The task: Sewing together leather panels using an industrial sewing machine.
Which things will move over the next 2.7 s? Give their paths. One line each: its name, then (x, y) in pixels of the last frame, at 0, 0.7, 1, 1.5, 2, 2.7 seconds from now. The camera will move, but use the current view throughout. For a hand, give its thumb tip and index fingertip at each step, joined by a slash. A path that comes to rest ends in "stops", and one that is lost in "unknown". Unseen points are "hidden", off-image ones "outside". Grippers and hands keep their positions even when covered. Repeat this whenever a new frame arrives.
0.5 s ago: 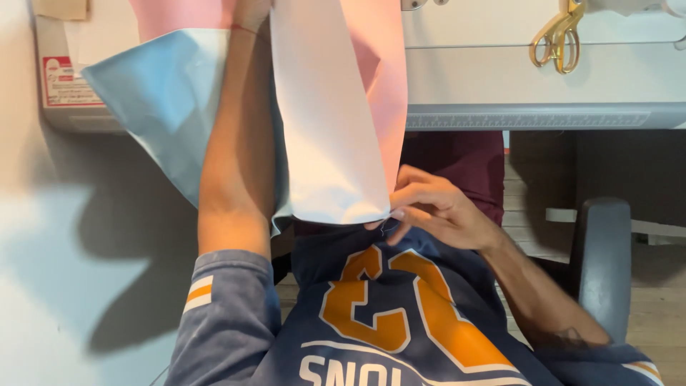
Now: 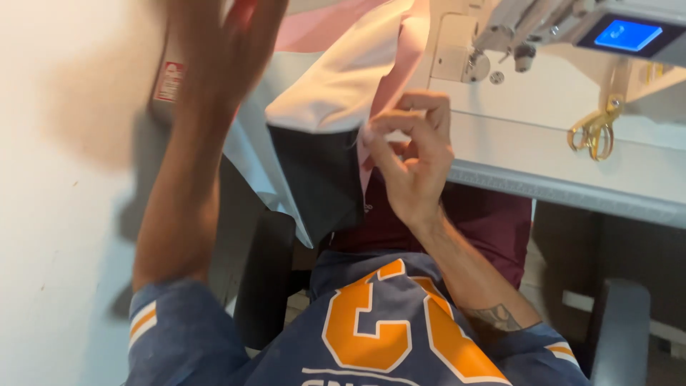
pink, blue and white leather panel bag: (316, 113) (255, 147) (241, 167) (268, 147) (358, 176) (350, 161)
left hand: (284, 11)/(275, 35) (290, 159)/(265, 155) (239, 165)/(212, 163) (235, 197)/(206, 202) (388, 108)/(394, 88) (442, 104)/(428, 96)
right hand: (364, 136)/(369, 132) (302, 155)/(303, 143) (256, 167)/(280, 146) (319, 120)/(317, 123) (453, 262)/(452, 269) (418, 275)/(411, 276)

